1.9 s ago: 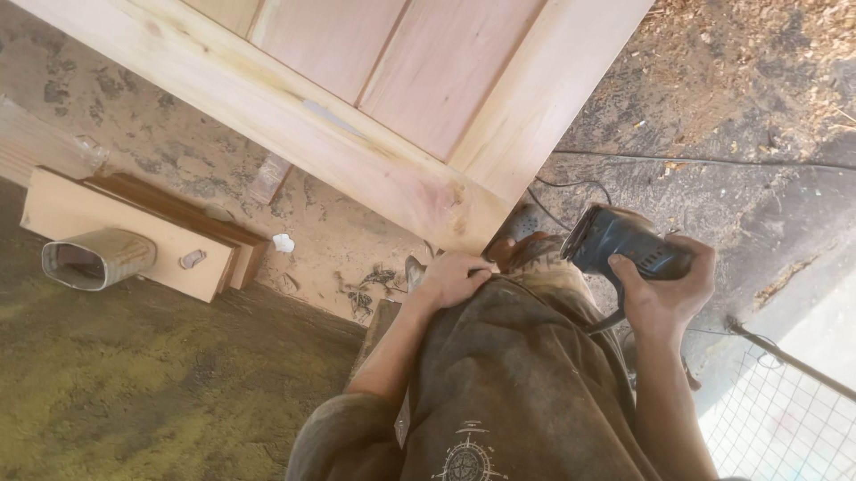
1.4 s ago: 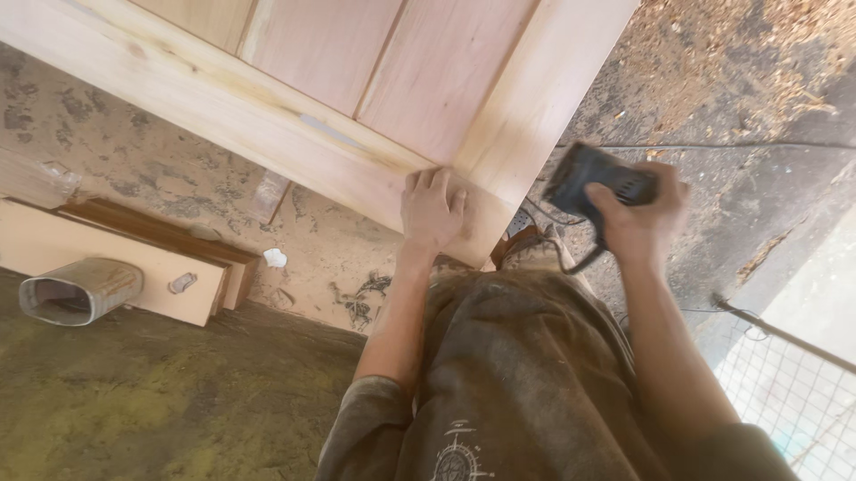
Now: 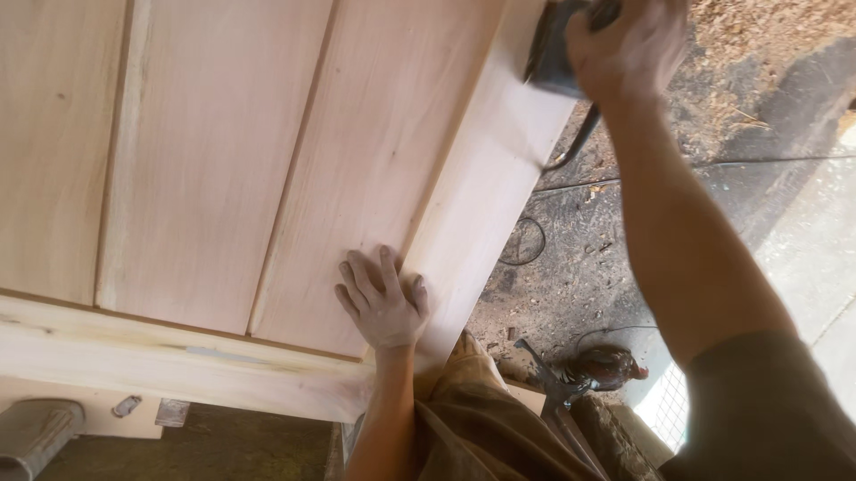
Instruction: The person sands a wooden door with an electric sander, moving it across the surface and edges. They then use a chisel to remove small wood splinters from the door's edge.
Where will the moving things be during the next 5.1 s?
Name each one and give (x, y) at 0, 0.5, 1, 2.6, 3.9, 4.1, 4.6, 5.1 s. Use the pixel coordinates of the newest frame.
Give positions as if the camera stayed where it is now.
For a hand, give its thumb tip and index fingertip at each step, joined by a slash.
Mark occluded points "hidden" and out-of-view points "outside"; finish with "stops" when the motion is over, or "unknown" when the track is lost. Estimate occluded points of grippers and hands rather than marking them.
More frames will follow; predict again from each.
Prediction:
blue corded electric palm sander: hidden (558, 81) (445, 330) hidden hidden (523, 182) (400, 362) (445, 246)
left hand: (419, 275)/(383, 246) (417, 273)/(379, 243) (372, 286)/(375, 258) (347, 270)/(342, 235) unknown

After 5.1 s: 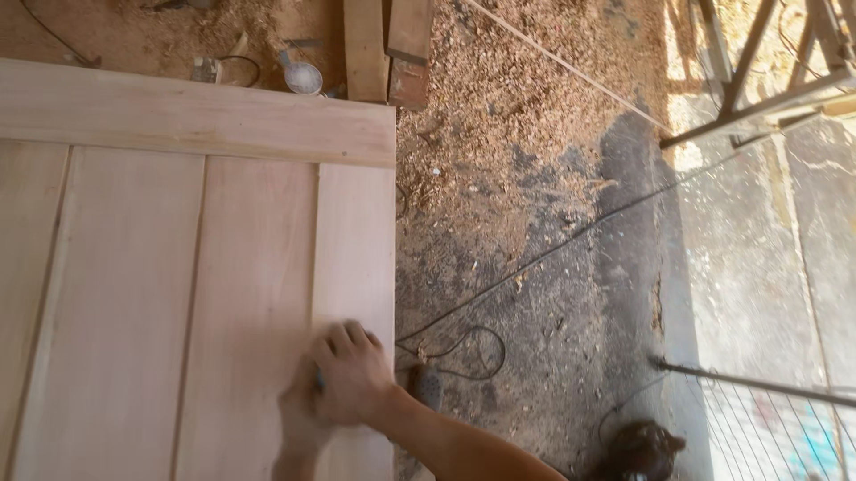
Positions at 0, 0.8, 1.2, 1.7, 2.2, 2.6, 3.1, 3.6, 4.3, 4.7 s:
blue corded electric palm sander: (334, 367) (365, 304) (353, 167) (290, 102) (300, 124) (385, 116) (372, 123) (222, 113) (184, 91) (339, 126)
left hand: (348, 381)/(330, 352) (375, 315)/(341, 291) (359, 176)/(337, 159) (304, 117)/(266, 102) (299, 124)/(265, 130) (396, 124)/(373, 135) (381, 122)/(358, 139) (234, 103)/(202, 124) (200, 40)/(196, 93) (360, 91)/(356, 138)
right hand: (322, 387)/(318, 352) (368, 334)/(350, 291) (354, 190)/(342, 162) (293, 118)/(271, 97) (314, 139)/(267, 124) (408, 132)/(379, 128) (391, 130)/(365, 131) (241, 119)/(205, 117) (178, 84)/(146, 73) (348, 66)/(340, 121)

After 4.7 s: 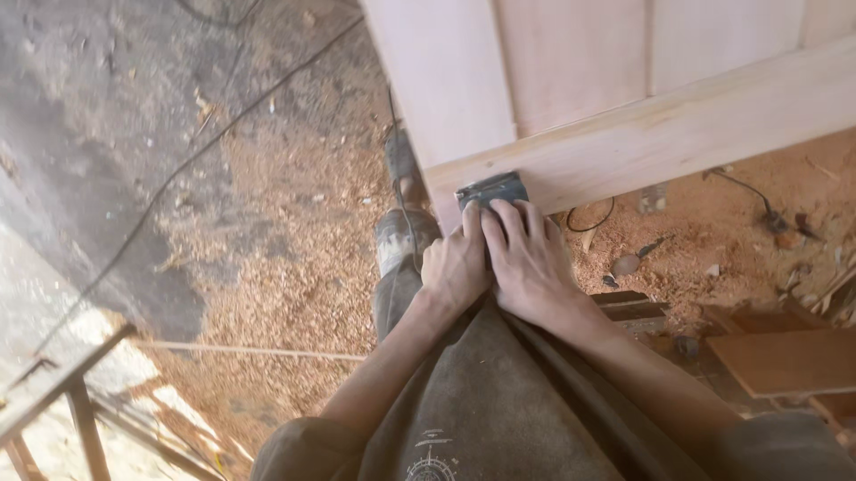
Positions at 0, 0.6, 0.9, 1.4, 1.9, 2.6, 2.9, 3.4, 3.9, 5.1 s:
blue corded electric palm sander: (494, 204) (530, 194) (637, 158) (738, 119) (683, 143) (462, 210) (491, 220) (563, 201) (584, 195) (694, 158)
left hand: (482, 250)/(469, 199) (516, 241)/(541, 181) (629, 204)/(656, 147) (737, 167)/(780, 97) (675, 189)/(718, 121) (442, 245)/(452, 187) (475, 252)/(475, 201) (473, 176)/(483, 163) (610, 48)/outside (588, 111)/(615, 99)
right hand: (504, 270)/(496, 210) (529, 251)/(515, 217) (638, 225)/(624, 199) (736, 189)/(725, 153) (671, 204)/(671, 173) (446, 260)/(455, 224) (474, 247)/(534, 224) (541, 216)/(598, 188) (566, 209)/(597, 206) (669, 180)/(692, 186)

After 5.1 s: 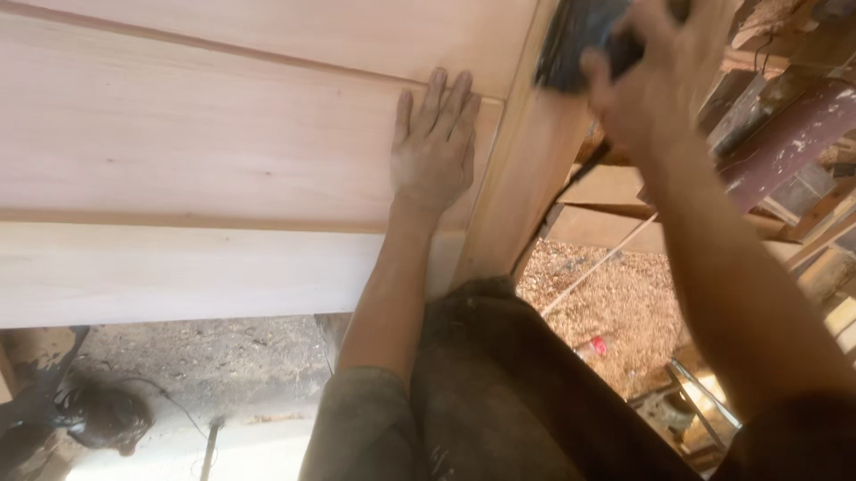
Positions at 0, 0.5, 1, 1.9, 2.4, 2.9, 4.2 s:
blue corded electric palm sander: (595, 37) (570, 105) outside (540, 141) (530, 166) outside (567, 48)
left hand: (471, 128)/(477, 91) (478, 129)/(475, 92) (579, 68)/outside (540, 152)/(570, 102) (525, 185)/(541, 136) (612, 43)/outside (562, 75)/(574, 2)
right hand: (597, 79)/(623, 65) (565, 116)/(589, 106) (587, 24)/outside (523, 166)/(532, 127) (510, 191)/(518, 153) (577, 37)/(583, 17) (554, 47)/(571, 16)

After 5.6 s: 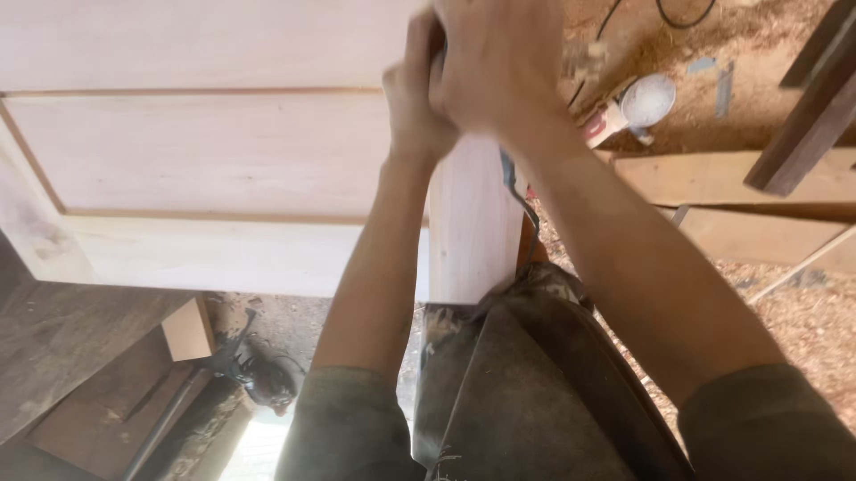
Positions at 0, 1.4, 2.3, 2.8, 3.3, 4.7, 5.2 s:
blue corded electric palm sander: (455, 53) (448, 34) (531, 314) (559, 161) hidden hidden outside
left hand: (476, 44)/(452, 6) (455, 47)/(408, 11) (439, 250)/(429, 229) (458, 92)/(443, 49) (453, 105)/(438, 66) outside outside
right hand: (450, 82)/(454, 46) (408, 58)/(408, 8) (541, 325)/(552, 286) (575, 162)/(588, 136) unknown

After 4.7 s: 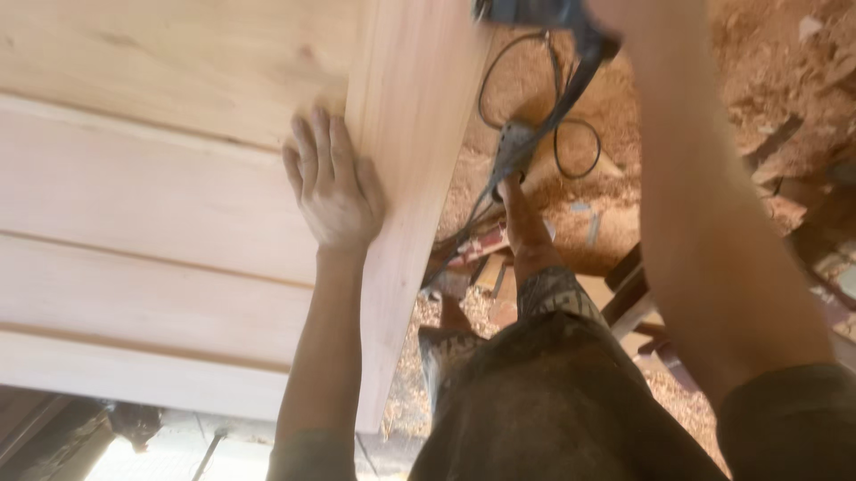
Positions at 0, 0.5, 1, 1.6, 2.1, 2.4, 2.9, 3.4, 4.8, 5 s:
blue corded electric palm sander: hidden (457, 252) (537, 35) (521, 28) outside (529, 41) outside outside hidden hidden
left hand: (362, 156)/(332, 116) (351, 139)/(339, 102) (345, 153)/(329, 121) (388, 48)/(344, 6) outside outside outside outside unknown

